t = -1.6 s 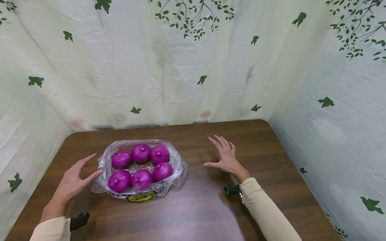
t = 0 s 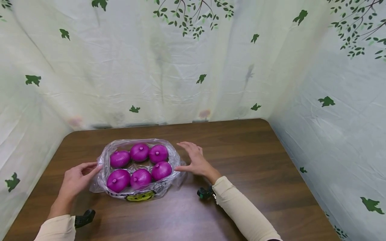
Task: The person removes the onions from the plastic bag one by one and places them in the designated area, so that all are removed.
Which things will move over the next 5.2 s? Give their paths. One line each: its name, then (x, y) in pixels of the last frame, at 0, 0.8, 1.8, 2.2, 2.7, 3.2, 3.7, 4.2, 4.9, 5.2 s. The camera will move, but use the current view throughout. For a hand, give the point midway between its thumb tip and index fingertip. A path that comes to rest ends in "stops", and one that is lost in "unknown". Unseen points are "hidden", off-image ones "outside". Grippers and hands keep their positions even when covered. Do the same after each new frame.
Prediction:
purple onion: (162, 171) (162, 171) (162, 171) (162, 172) (161, 173) (161, 173) (161, 170) (166, 161) (175, 151) (179, 147)
right hand: (171, 156) (161, 164) (155, 169) (154, 170) (154, 172) (154, 173) (154, 170) (159, 162) (168, 151) (172, 148)

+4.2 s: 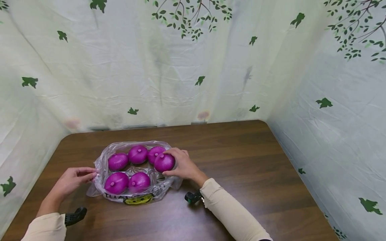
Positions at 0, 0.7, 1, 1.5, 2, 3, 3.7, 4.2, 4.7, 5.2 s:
purple onion: (165, 163) (174, 152) (178, 149) (182, 147) (186, 143) (195, 140) (199, 139) stops
right hand: (158, 164) (167, 153) (171, 149) (175, 146) (180, 144) (188, 140) (192, 139) stops

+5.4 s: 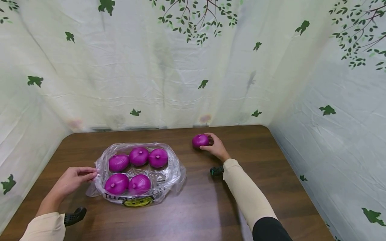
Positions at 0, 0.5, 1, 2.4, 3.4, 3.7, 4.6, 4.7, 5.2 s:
right hand: (196, 141) (196, 140) (195, 137) (163, 149) (145, 165) (142, 169) (133, 181) (133, 181) (132, 185)

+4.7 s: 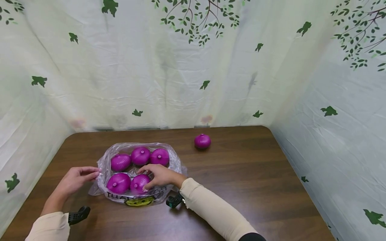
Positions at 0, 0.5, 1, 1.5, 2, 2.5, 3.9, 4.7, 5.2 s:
purple onion: (141, 184) (141, 185) (141, 184) (146, 176) (151, 171) (159, 167) (179, 158) (190, 154) (198, 151)
right hand: (135, 181) (134, 185) (135, 185) (139, 176) (144, 171) (151, 166) (172, 157) (184, 153) (192, 151)

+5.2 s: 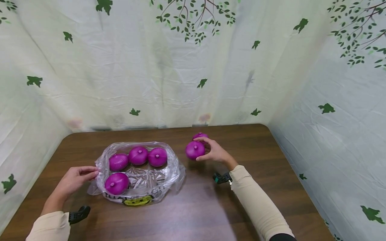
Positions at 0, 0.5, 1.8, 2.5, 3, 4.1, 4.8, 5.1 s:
purple onion: (195, 150) (204, 146) (218, 139) stops
right hand: (190, 149) (198, 146) (212, 138) (214, 138) (214, 140) (213, 138) stops

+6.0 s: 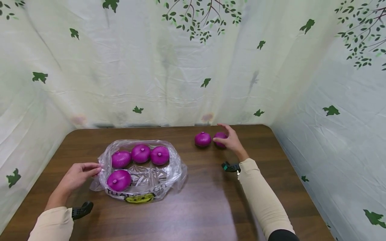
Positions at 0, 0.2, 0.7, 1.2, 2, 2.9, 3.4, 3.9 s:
right hand: (210, 131) (205, 132) (192, 137) (180, 140) (166, 152) (148, 161) (136, 166) (126, 172)

